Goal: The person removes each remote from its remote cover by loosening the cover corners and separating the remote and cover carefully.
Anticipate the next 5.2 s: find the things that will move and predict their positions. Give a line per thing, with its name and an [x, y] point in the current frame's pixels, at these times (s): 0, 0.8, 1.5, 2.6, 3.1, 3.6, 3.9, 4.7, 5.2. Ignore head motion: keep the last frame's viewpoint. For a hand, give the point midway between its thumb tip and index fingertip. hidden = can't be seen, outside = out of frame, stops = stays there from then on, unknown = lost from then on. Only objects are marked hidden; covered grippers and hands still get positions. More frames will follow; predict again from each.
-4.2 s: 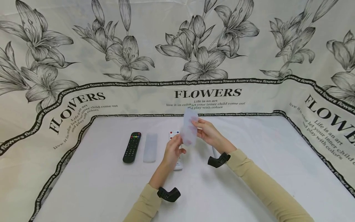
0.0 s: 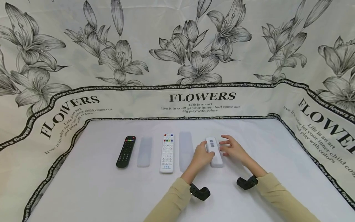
small white remote with dark buttons: [214, 151] [216, 151] [218, 145] [220, 140] [220, 145] [220, 151] stops
small translucent silicone remote cover: [215, 154] [218, 153] [220, 146] [221, 142] [221, 145] [222, 152] [223, 154] stops
left hand: [214, 146] [216, 148] [218, 143] [221, 139] [219, 143] [222, 154] [222, 156] [217, 143] [219, 143]
right hand: [225, 141] [223, 143] [226, 142] [228, 136] [228, 139] [228, 147] [227, 149] [228, 139] [226, 140]

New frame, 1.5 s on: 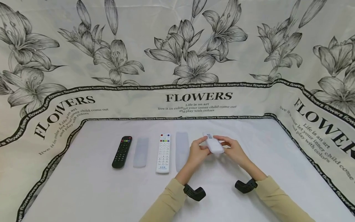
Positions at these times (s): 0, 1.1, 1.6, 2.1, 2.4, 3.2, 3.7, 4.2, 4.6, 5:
small white remote with dark buttons: [214, 145] [215, 140] [216, 145] [216, 151] [217, 153] [217, 154] [217, 154] [218, 153] [217, 150] [216, 148]
small translucent silicone remote cover: [215, 146] [215, 142] [215, 146] [216, 153] [217, 155] [217, 155] [219, 156] [220, 154] [219, 153] [219, 152]
left hand: [214, 143] [218, 139] [215, 143] [218, 154] [218, 156] [213, 143] [216, 143] [215, 139] [214, 135] [213, 135]
right hand: [223, 142] [224, 136] [224, 139] [224, 147] [224, 148] [225, 139] [222, 140] [223, 137] [223, 135] [224, 133]

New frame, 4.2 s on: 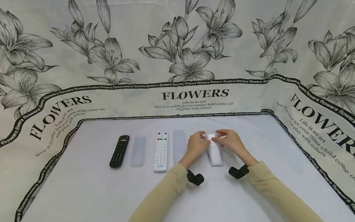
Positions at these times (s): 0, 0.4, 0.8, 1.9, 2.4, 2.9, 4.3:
small white remote with dark buttons: [214, 150] [212, 147] [211, 145] stops
small translucent silicone remote cover: [215, 152] [213, 150] [212, 148] stops
left hand: [212, 136] [210, 133] [210, 132] [210, 130] [210, 129] [212, 131] [212, 140]
right hand: [220, 135] [220, 132] [220, 130] [222, 127] [222, 128] [222, 130] [222, 141]

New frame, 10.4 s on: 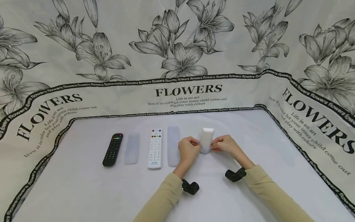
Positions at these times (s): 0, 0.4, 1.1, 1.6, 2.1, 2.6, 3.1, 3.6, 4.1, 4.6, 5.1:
small white remote with dark buttons: [206, 140] [206, 139] [206, 141] [206, 142] [206, 139] [208, 137] [212, 152] [209, 152] stops
small translucent silicone remote cover: [205, 149] [205, 148] [205, 150] [204, 150] [204, 149] [203, 144] [206, 135] [207, 134] [206, 133] [205, 135] [207, 136]
left hand: [204, 143] [204, 144] [204, 146] [203, 145] [204, 143] [205, 139] [205, 136] [207, 138] [210, 146] stops
right hand: [216, 146] [215, 147] [215, 149] [215, 148] [215, 145] [218, 140] [216, 138] [219, 136] [218, 132] [214, 130] [215, 129]

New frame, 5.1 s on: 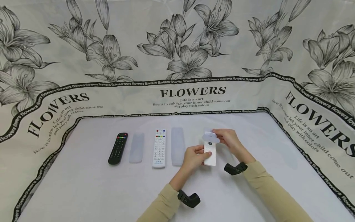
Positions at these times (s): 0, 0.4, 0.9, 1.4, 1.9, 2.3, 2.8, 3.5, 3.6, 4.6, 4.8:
right hand: [218, 130] [217, 130] [217, 129] [215, 128] [213, 130] [209, 133] [210, 129] [210, 127] stops

